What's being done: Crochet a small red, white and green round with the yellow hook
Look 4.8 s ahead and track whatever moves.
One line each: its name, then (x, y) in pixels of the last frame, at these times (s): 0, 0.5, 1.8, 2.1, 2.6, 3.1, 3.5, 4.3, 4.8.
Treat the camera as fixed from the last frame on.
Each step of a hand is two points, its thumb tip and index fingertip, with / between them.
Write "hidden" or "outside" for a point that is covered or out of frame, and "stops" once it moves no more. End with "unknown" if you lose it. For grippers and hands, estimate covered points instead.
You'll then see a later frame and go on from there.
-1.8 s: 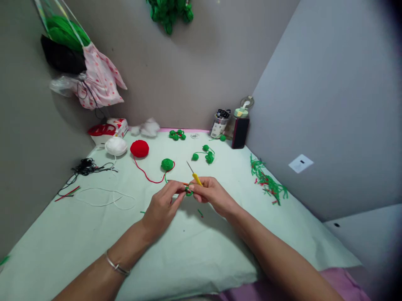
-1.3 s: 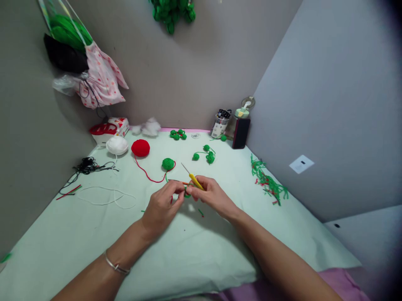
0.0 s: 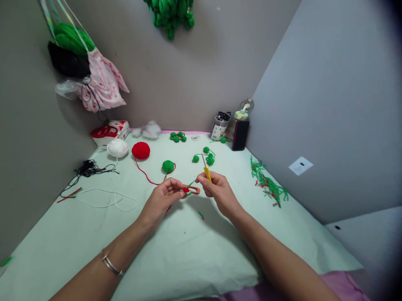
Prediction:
yellow crochet hook: (207, 173) (205, 175) (225, 167) (236, 161) (215, 169) (194, 191) (208, 179) (191, 193) (190, 210)
orange thread snips: (192, 190) (193, 190) (190, 189) (189, 189) (183, 187) (183, 187) (199, 180) (203, 181) (203, 181)
small red, white and green crocheted round: (187, 191) (189, 195) (219, 166) (215, 169) stops
short red yarn scrap: hidden hidden (170, 210) (167, 211) (167, 208) (162, 194) (147, 161) (158, 171) (158, 171)
left hand: (188, 192)/(183, 188) (191, 194)/(189, 193) (185, 183)/(183, 189) (184, 183)/(181, 188) (161, 169)/(159, 173) (171, 199)/(168, 201) (147, 165)/(146, 164) (178, 190)/(178, 192) (128, 156)/(125, 160)
right hand: (198, 176)/(198, 184) (195, 179)/(198, 186) (222, 167)/(222, 171) (231, 162)/(230, 158) (211, 171)/(207, 169) (195, 193)/(188, 191) (209, 181)/(204, 183) (181, 199)/(176, 183) (185, 214)/(186, 223)

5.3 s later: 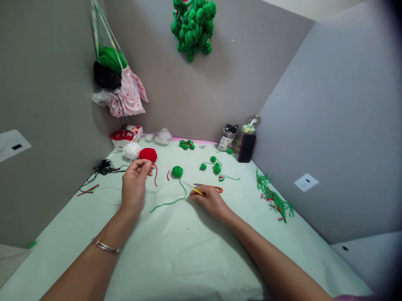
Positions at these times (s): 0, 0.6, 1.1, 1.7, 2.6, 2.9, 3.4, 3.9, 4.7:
yellow crochet hook: (198, 191) (219, 184) (211, 196) (205, 165) (211, 176) (280, 179) (204, 203) (195, 222) (205, 181)
short red yarn scrap: (168, 176) (168, 176) (168, 176) (168, 176) (189, 198) (194, 206) (196, 203) (251, 182) (251, 182)
red yarn loop and crochet stitches: hidden hidden hidden hidden hidden (160, 177) (173, 183) (171, 185) (195, 187)
left hand: (153, 162)/(150, 163) (157, 164)/(154, 166) (157, 164)/(156, 163) (154, 163)/(152, 160) (142, 157)/(142, 157) (162, 167)/(160, 170) (177, 177)/(173, 180) (173, 174)/(172, 175) (192, 195)/(193, 199)
right hand: (194, 195)/(191, 197) (215, 192)/(210, 193) (216, 192)/(210, 192) (196, 171)/(192, 173) (204, 180)/(206, 185) (267, 179)/(267, 185) (206, 203)/(204, 203) (193, 219)/(186, 223) (192, 178)/(190, 185)

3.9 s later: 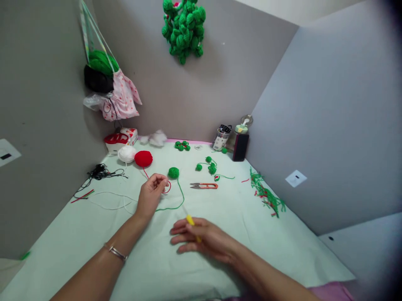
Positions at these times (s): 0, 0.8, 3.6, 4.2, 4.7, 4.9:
yellow crochet hook: (192, 222) (200, 182) (197, 188) (197, 182) stops
red yarn loop and crochet stitches: (167, 186) (190, 189) (186, 191) (187, 187) (185, 185) (185, 191)
left hand: (168, 176)/(168, 177) (188, 196)/(189, 200) (181, 196)/(181, 201) (185, 188)/(186, 195) (185, 186)/(183, 195) (186, 188)/(182, 196)
right hand: (189, 219)/(183, 223) (188, 180)/(186, 186) (182, 184)/(186, 196) (184, 179)/(189, 190) (181, 176)/(185, 186) (183, 176)/(186, 186)

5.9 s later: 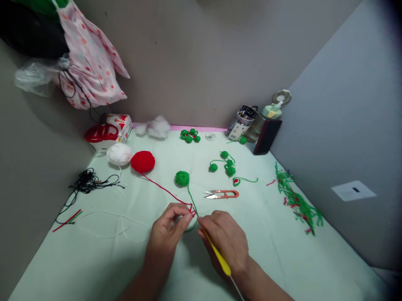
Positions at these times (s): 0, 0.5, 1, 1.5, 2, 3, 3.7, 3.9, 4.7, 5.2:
yellow crochet hook: (220, 258) (237, 215) (225, 212) (239, 215) (261, 243) (238, 213) (230, 209) (231, 212) (225, 253) (232, 215)
red yarn loop and crochet stitches: (192, 212) (196, 217) (204, 221) (207, 228) (207, 239) (196, 217) (195, 218) (197, 216) (192, 221) (198, 219)
left hand: (192, 213)/(189, 220) (194, 216)/(192, 224) (204, 220)/(203, 228) (180, 204)/(179, 219) (186, 232)/(212, 220) (194, 214)/(193, 208) (191, 211)/(196, 209) (197, 212)/(199, 209) (203, 220)/(199, 195) (205, 221)/(202, 200)
right hand: (204, 231)/(194, 223) (215, 211)/(206, 221) (212, 214)/(202, 216) (224, 218)/(211, 221) (230, 239)/(217, 241) (219, 212)/(207, 214) (215, 206)/(204, 209) (215, 210)/(204, 210) (207, 227)/(194, 217) (212, 214)/(202, 210)

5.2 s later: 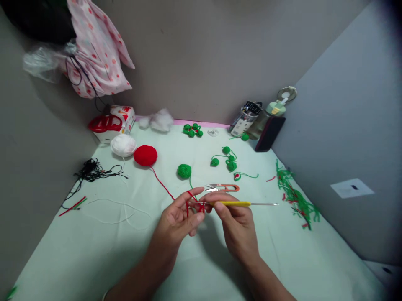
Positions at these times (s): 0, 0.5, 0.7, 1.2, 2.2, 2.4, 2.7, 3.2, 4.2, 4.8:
yellow crochet hook: (234, 203) (229, 224) (233, 223) (235, 208) (236, 193) (232, 195) (222, 202) (221, 203) (216, 200) (214, 200)
left hand: (207, 208)/(204, 190) (205, 206)/(199, 185) (205, 206)/(204, 190) (204, 206)/(201, 187) (202, 209)/(205, 194) (205, 211)/(205, 196) (204, 208)/(197, 198) unknown
right hand: (214, 202)/(205, 199) (206, 213)/(197, 204) (212, 211)/(202, 204) (213, 204)/(205, 203) (228, 190)/(220, 196) (221, 195)/(213, 200) (205, 203)/(196, 207) (210, 204)/(195, 203) (200, 203)/(195, 200) (198, 203)/(194, 200)

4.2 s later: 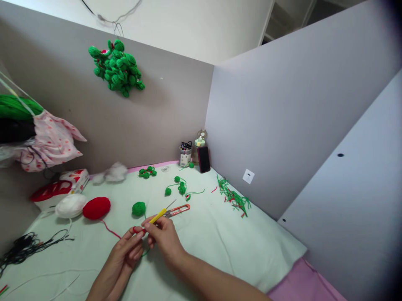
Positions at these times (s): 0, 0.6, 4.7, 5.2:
red yarn ball: (97, 208) (97, 208) (97, 208) (106, 203)
right hand: (141, 221)/(143, 225) (140, 222)/(142, 226) (96, 186)/(100, 183) (152, 135)/(153, 133)

